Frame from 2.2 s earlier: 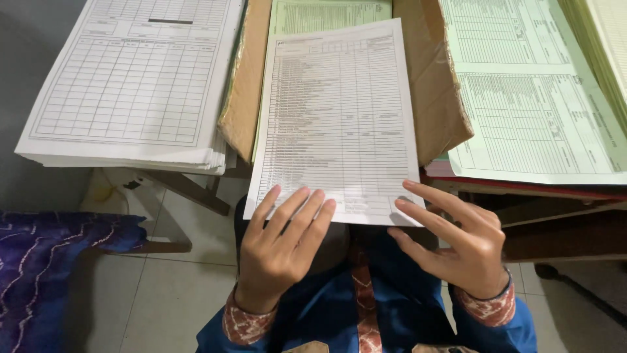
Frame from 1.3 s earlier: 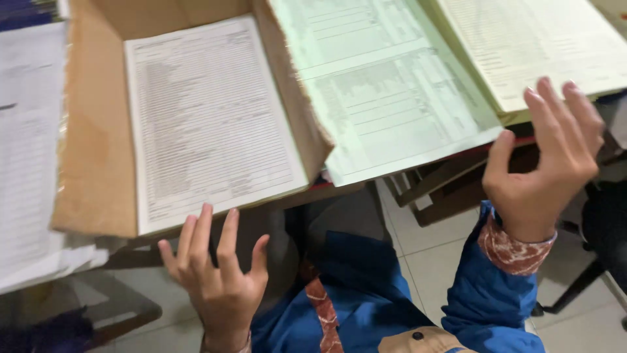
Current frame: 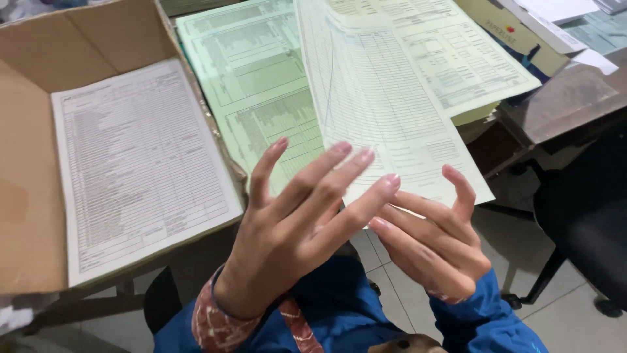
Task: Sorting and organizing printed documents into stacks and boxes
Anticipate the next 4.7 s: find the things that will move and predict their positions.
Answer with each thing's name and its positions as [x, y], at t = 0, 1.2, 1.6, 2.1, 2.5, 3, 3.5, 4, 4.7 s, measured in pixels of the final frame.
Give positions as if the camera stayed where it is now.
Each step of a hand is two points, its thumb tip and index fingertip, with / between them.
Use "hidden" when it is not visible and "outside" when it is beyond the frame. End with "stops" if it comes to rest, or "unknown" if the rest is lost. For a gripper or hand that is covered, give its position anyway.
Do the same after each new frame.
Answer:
yellow table sheet with blue pen line: [392, 108] [132, 181] [132, 159] [132, 159] [132, 159] hidden hidden hidden hidden
green printed form: [260, 98] [260, 98] [260, 98] [279, 104] [252, 142] [72, 214] [105, 185] [95, 165] [87, 175]
left hand: [357, 179]/[382, 180] [186, 263]/[143, 260] [193, 246]/[141, 236] [227, 254]/[178, 238] [296, 196]/[248, 212] [84, 290]/[96, 292] [114, 275]/[122, 249] [112, 261]/[99, 242] outside
right hand: [378, 223]/[373, 224] [194, 251]/[186, 233] [205, 231]/[198, 236] [341, 167]/[307, 165] [339, 193]/[322, 187] [199, 257]/[192, 259] [201, 251]/[191, 235] [195, 222]/[192, 228] [213, 234]/[207, 240]

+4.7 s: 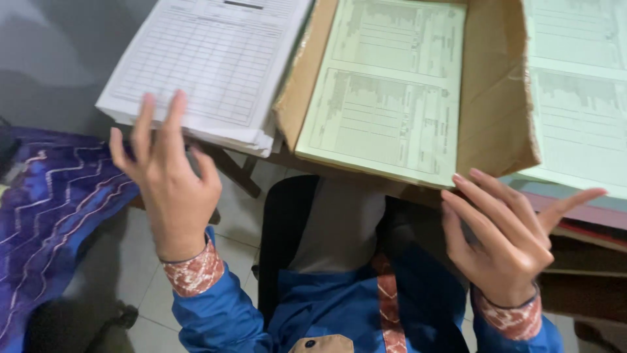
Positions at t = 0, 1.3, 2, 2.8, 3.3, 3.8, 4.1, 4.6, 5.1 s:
white table form with black bar: [206, 54] [354, 149] [392, 143] [399, 86] [402, 79] [418, 98] stops
left hand: [194, 148]/[181, 100] [424, 264]/[429, 262] [429, 229]/[420, 233] [385, 165]/[400, 151] [396, 170]/[397, 140] [485, 231]/[491, 199] [573, 275]/[595, 254] outside outside
right hand: [447, 197]/[440, 198] [464, 244]/[446, 240] [459, 230]/[454, 229] [446, 193]/[451, 186] [469, 190]/[463, 193] outside outside outside outside

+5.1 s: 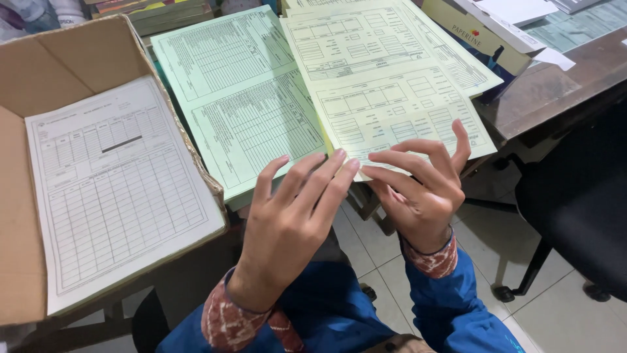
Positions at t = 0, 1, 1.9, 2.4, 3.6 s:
yellow two-part form with boxes: [382, 78] [350, 92] [244, 211] [155, 223] [66, 314]
left hand: [345, 180]/[354, 160] [325, 175]/[334, 171] [115, 234]/[128, 245] [145, 259]/[122, 269] outside
right hand: [364, 168]/[363, 174] [386, 161]/[379, 163] [333, 180]/[340, 151] [314, 165]/[309, 159] outside

